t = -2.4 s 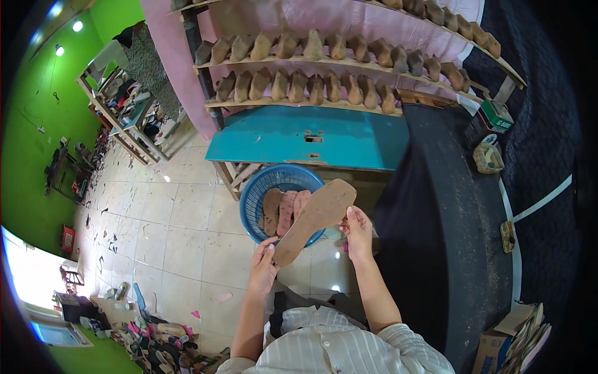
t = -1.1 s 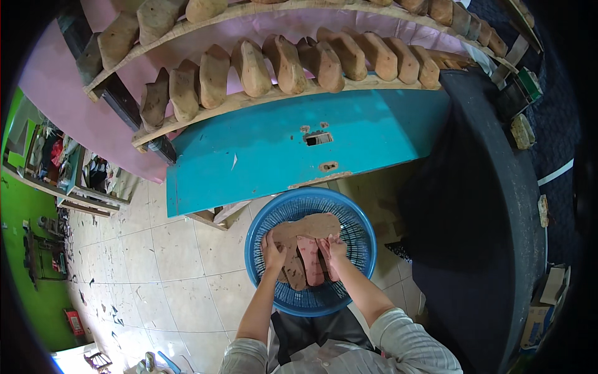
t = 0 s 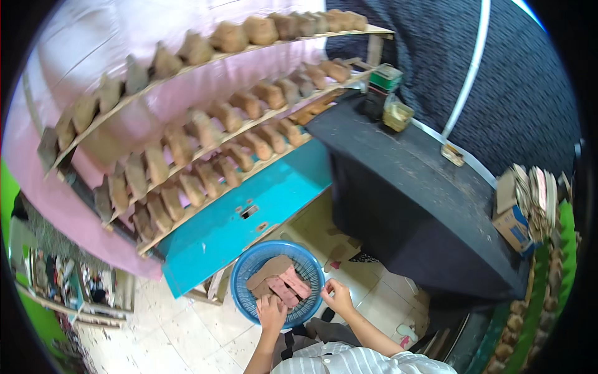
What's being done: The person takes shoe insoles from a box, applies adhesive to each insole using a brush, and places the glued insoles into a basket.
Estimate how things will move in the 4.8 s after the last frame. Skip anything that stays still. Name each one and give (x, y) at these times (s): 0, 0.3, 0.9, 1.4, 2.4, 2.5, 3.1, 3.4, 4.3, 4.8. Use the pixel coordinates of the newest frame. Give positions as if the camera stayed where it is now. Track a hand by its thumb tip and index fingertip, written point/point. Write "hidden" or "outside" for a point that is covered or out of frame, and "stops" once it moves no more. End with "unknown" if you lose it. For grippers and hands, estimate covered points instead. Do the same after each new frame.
tan insole with small printed marks: hidden hidden (552, 201) (552, 201) (554, 198) (553, 190) (468, 168) (446, 160) (439, 161) (441, 158)
left hand: (285, 306)/(279, 302) (311, 290)/(307, 286) (439, 246)/(439, 243) (475, 218)/(476, 214) (483, 227)/(484, 224) (480, 224)/(481, 220) (461, 173)/(454, 168) (437, 158)/(444, 163) (429, 154)/(440, 165) (431, 151)/(442, 162)
right hand: (323, 289)/(327, 288) (362, 293)/(366, 293) (466, 260)/(468, 251) (537, 221)/(542, 213) (547, 215)/(556, 211) (544, 213)/(554, 207) (469, 200)/(478, 189) (444, 191)/(454, 179) (453, 163)/(454, 157) (460, 164)/(461, 154)

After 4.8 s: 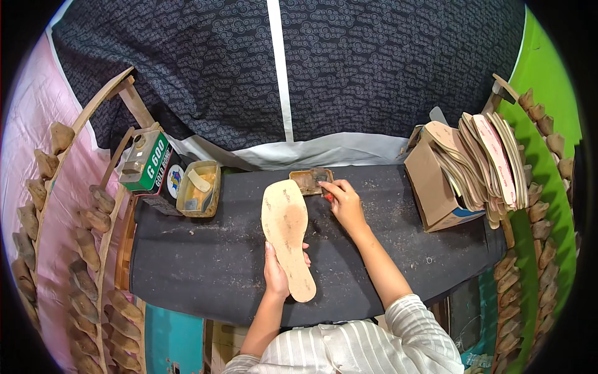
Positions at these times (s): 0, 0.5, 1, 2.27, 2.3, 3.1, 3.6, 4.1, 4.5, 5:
tan insole with small printed marks: (288, 238) (296, 244) (294, 251) (290, 251) (291, 251) (284, 244) (282, 243) (281, 242) (288, 248) (276, 245)
glue brush with red handle: (325, 188) (320, 215) (305, 258) (309, 256) (307, 253) (315, 278) (315, 278) (319, 277) (323, 250) (327, 241)
left hand: (264, 243)/(296, 235) (273, 247)/(298, 236) (267, 252)/(282, 235) (265, 256)/(281, 239) (266, 255)/(282, 238) (264, 252)/(284, 238) (260, 252)/(283, 239) (258, 253)/(283, 240) (268, 256)/(290, 242) (254, 253)/(281, 240)
right hand: (331, 195)/(324, 182) (325, 231)/(324, 212) (312, 269)/(307, 257) (318, 275)/(311, 267) (317, 272)/(309, 263) (322, 284)/(314, 279) (321, 287)/(313, 281) (326, 285)/(318, 278) (327, 268)/(321, 257) (334, 254)/(332, 242)

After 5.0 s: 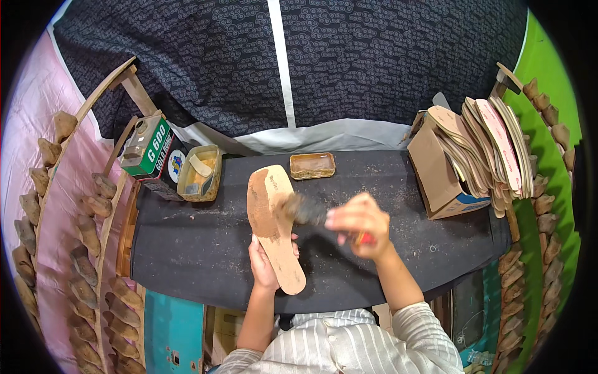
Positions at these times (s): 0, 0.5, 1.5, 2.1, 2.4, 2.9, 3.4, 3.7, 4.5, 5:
tan insole with small printed marks: (274, 227) (272, 230) (265, 211) (261, 214) (263, 213) (249, 215) (249, 217) (249, 220) (248, 214) (243, 214)
glue brush with red handle: (324, 220) (327, 165) (295, 252) (297, 256) (301, 252) (314, 268) (325, 165) (328, 167) (295, 252) (307, 266)
left hand: (251, 235)/(280, 223) (246, 238)/(281, 228) (243, 221)/(274, 210) (239, 225)/(270, 212) (240, 225)/(268, 211) (229, 224)/(258, 209) (226, 230)/(258, 213) (227, 233)/(257, 216) (228, 225)/(258, 208) (223, 226)/(250, 207)
right hand: (332, 235)/(329, 221) (331, 168)/(325, 159) (307, 266)/(295, 257) (309, 271)/(297, 263) (311, 269)/(301, 261) (329, 274)/(315, 267) (330, 170)/(324, 162) (333, 171)/(328, 163) (307, 268)/(297, 257) (320, 282)/(309, 272)

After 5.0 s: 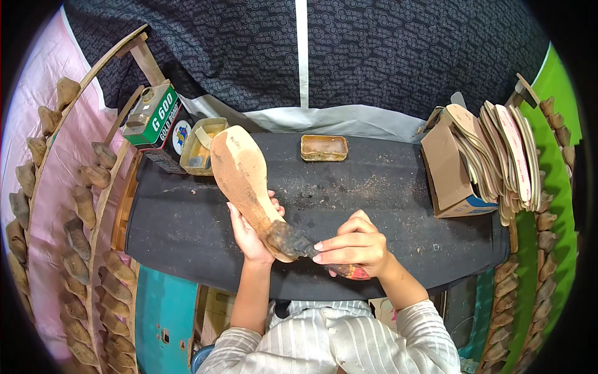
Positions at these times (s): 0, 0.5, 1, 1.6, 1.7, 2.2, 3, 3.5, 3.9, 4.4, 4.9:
tan insole with small printed marks: (249, 192) (233, 193) (237, 192) (232, 192) (236, 192) (235, 190) (246, 189) (250, 191) stops
glue brush with red handle: (315, 252) (332, 261) (340, 256) (339, 255) (332, 244) (338, 248) (320, 253) (323, 246) (329, 239) (330, 246) (337, 250)
left hand: (226, 204)/(257, 185) (213, 207)/(242, 185) (217, 204)/(244, 182) (214, 211)/(237, 184) (215, 211)/(240, 183) (216, 209)/(242, 182) (225, 205)/(253, 182) (229, 208)/(255, 186) stops
right hand: (326, 270)/(316, 259) (342, 271)/(332, 266) (349, 273)/(342, 259) (347, 269)/(337, 260) (342, 264)/(334, 254) (346, 267)/(341, 255) (333, 269)/(324, 261) (333, 264)/(325, 255) (334, 261)/(332, 245) (336, 264)/(331, 252) (339, 266)/(335, 253)

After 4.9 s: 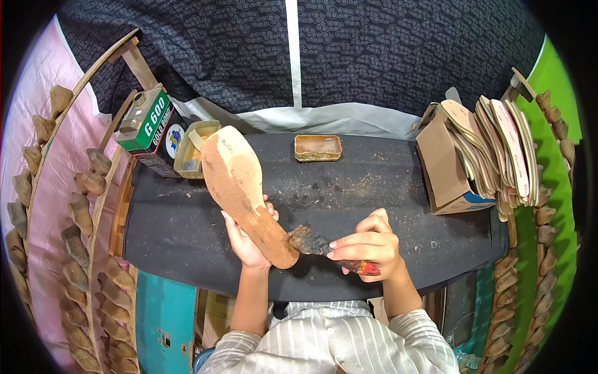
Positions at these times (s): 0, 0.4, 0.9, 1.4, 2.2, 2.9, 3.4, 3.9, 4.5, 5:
tan insole with small printed marks: (242, 196) (262, 197) (268, 201) (266, 199) (256, 202) (266, 202) (274, 203) (271, 204) (259, 203) (269, 206)
glue brush with red handle: (333, 252) (307, 238) (314, 215) (315, 226) (335, 150) (339, 143) (295, 180) (312, 171) (310, 241) (325, 192)
left hand: (221, 213)/(249, 189) (234, 214)/(262, 194) (239, 217)/(274, 200) (237, 215)/(268, 197) (229, 215)/(263, 197) (240, 212)/(274, 198) (243, 213)/(282, 200) (241, 215)/(280, 203) (230, 215)/(259, 195) (238, 217)/(279, 205)
right hand: (335, 268)/(331, 254) (321, 263)/(313, 251) (322, 246)/(318, 232) (322, 254)/(316, 242) (339, 158)/(332, 146) (343, 154)/(339, 139) (302, 202)/(297, 186) (314, 193)/(310, 174) (319, 259)/(314, 246) (324, 214)/(324, 197)

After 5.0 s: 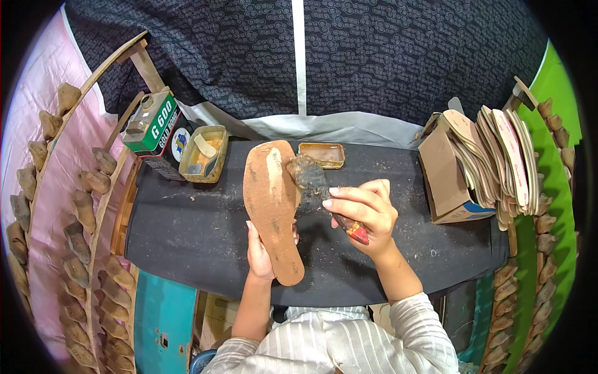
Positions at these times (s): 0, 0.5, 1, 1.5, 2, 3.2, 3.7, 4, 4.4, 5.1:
tan insole with small printed marks: (272, 211) (263, 209) (285, 214) (281, 213) (282, 213) (274, 214) (277, 213) (277, 214) (262, 212) (281, 219)
glue brush with red handle: (327, 199) (319, 249) (318, 200) (317, 219) (319, 208) (336, 157) (341, 152) (316, 175) (300, 222) (332, 186)
left hand: (241, 221)/(282, 211) (233, 219)/(268, 203) (255, 222)/(293, 213) (248, 221)/(284, 208) (252, 219)/(285, 210) (243, 221)/(279, 211) (246, 220)/(281, 210) (247, 220)/(281, 210) (234, 219)/(266, 207) (248, 223)/(284, 217)
right hand: (326, 221)/(326, 204) (322, 268)/(319, 253) (319, 224)/(317, 207) (319, 242)/(315, 222) (323, 224)/(319, 208) (340, 160)/(338, 152) (345, 160)/(340, 150) (319, 196)/(317, 180) (304, 243)/(299, 229) (338, 199)/(332, 186)

